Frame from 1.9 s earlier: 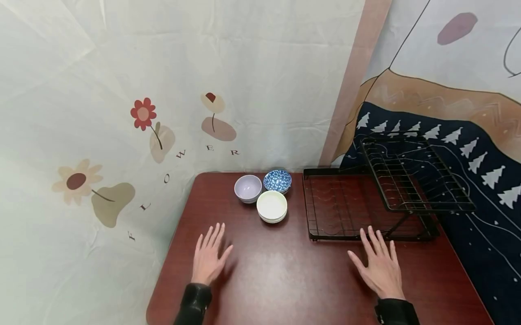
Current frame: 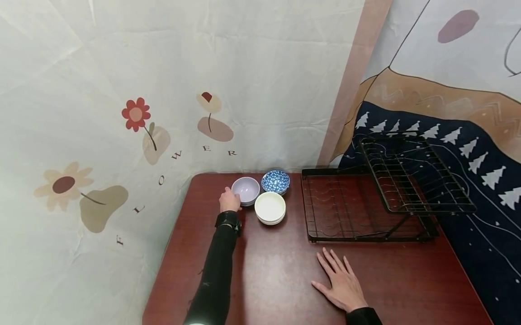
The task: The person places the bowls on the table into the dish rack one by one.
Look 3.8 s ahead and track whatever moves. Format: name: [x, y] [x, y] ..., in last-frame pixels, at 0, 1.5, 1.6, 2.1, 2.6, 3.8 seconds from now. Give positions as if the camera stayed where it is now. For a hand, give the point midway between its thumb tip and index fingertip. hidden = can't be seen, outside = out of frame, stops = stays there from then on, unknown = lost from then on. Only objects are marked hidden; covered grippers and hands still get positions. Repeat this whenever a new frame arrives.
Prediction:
lavender bowl: [246, 190] [271, 202] [278, 207] [293, 220] [292, 220] [302, 227]
left hand: [233, 192] [259, 201] [264, 205] [279, 215] [279, 217] [290, 223]
right hand: [316, 270] [317, 268] [318, 268] [319, 268] [319, 254] [317, 214]

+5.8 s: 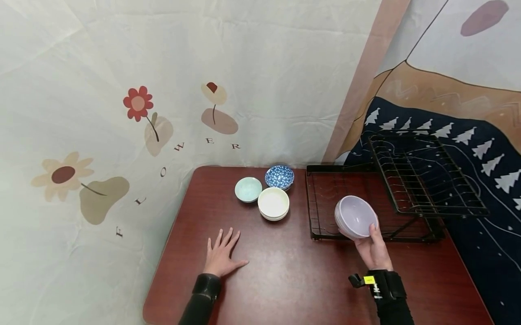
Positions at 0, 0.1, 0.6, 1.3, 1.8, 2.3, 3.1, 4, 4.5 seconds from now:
lavender bowl: hidden [354, 217] [350, 200] [361, 189] [364, 189] [363, 187] [362, 181] [360, 179] [359, 176]

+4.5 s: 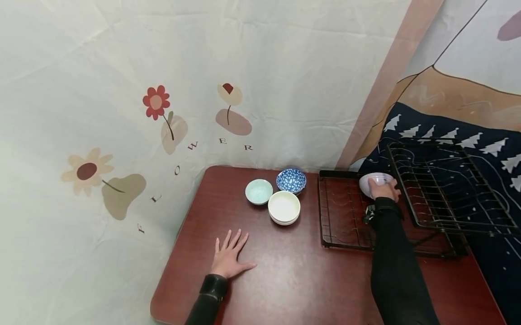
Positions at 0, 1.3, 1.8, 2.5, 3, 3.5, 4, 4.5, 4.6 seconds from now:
right hand: [389, 180] [388, 181] [389, 177] [367, 194] [360, 231] [362, 258] [361, 267] [356, 273] [356, 274]

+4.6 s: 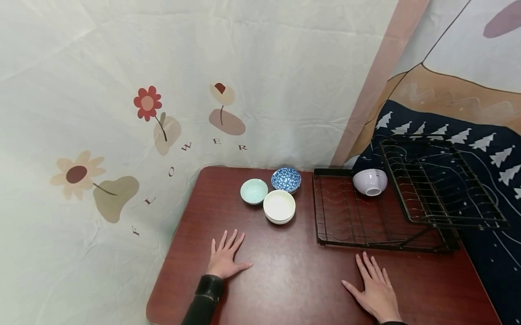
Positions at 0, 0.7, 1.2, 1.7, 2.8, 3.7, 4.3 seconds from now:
mint green bowl: [254, 191] [254, 191] [254, 191] [243, 209] [254, 215] [289, 228] [292, 230]
left hand: [249, 251] [241, 211] [248, 200] [234, 213] [245, 216] [281, 225] [284, 227]

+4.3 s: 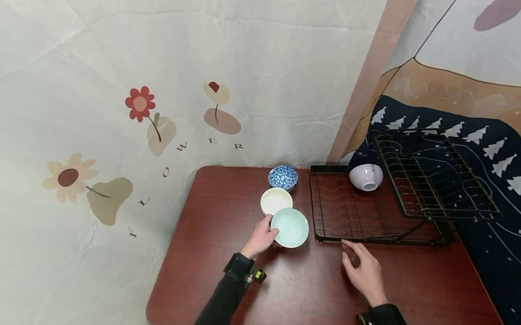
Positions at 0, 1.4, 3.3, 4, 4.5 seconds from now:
mint green bowl: [290, 227] [299, 238] hidden [346, 207] [362, 199]
left hand: [281, 225] [292, 237] [248, 244] stops
right hand: [344, 247] [309, 223] unknown

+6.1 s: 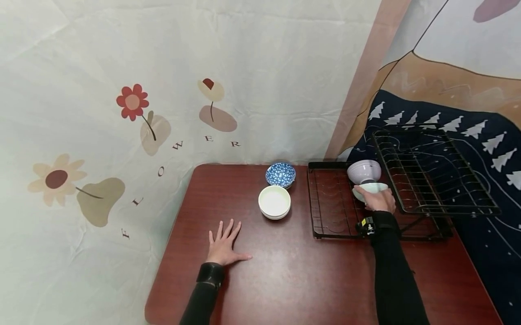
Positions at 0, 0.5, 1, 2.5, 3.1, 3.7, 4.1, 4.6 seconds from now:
right hand: [377, 189] [375, 186] [376, 186] [360, 199] [362, 246] [368, 260] stops

